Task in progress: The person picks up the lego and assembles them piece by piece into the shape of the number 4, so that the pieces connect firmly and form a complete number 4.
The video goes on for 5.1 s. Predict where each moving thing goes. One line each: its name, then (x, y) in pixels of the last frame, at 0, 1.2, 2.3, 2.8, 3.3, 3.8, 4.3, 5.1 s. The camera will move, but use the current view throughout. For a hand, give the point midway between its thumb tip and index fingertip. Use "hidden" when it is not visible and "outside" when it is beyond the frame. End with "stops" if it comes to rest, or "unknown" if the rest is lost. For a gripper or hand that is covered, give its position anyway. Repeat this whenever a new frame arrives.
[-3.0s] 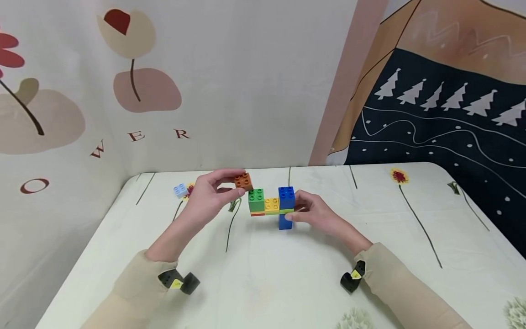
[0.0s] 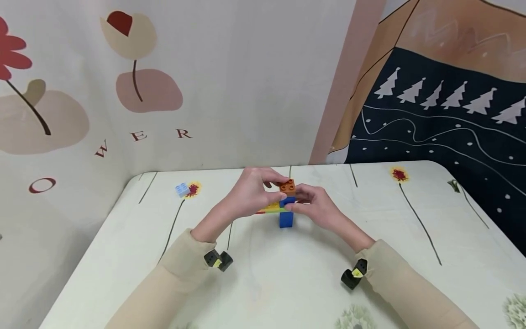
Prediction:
light blue lego brick: (182, 189) hidden (182, 189) (182, 189) (191, 192) (217, 185) (247, 188) (255, 189)
left hand: (281, 190) (196, 171) (173, 185) (176, 189) (184, 191) (211, 186) (241, 188) (249, 189)

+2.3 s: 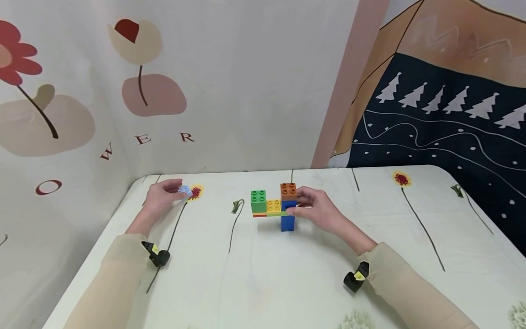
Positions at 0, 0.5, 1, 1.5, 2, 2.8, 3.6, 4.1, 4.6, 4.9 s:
light blue lego brick: (185, 191) (185, 191) (194, 195) (219, 188) (248, 191) (257, 192) stops
left hand: (175, 188) (179, 192) (186, 194) (213, 189) (243, 191) (251, 192) (252, 192) (253, 193) (252, 194) (250, 197)

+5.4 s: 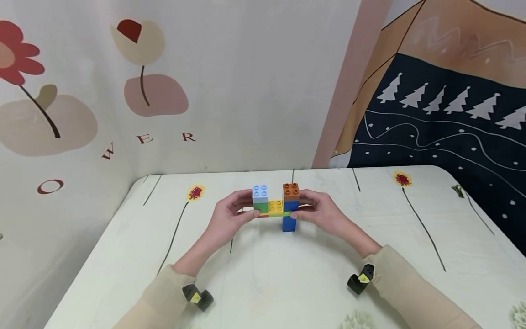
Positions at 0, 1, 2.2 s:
brown lego brick: (291, 191) (292, 172) (288, 178)
light blue lego brick: (261, 193) (266, 173) (267, 179)
multicolored lego assembly: (279, 208) (282, 196) (282, 198)
left hand: (250, 201) (256, 186) (256, 194)
right hand: (284, 206) (289, 187) (287, 192)

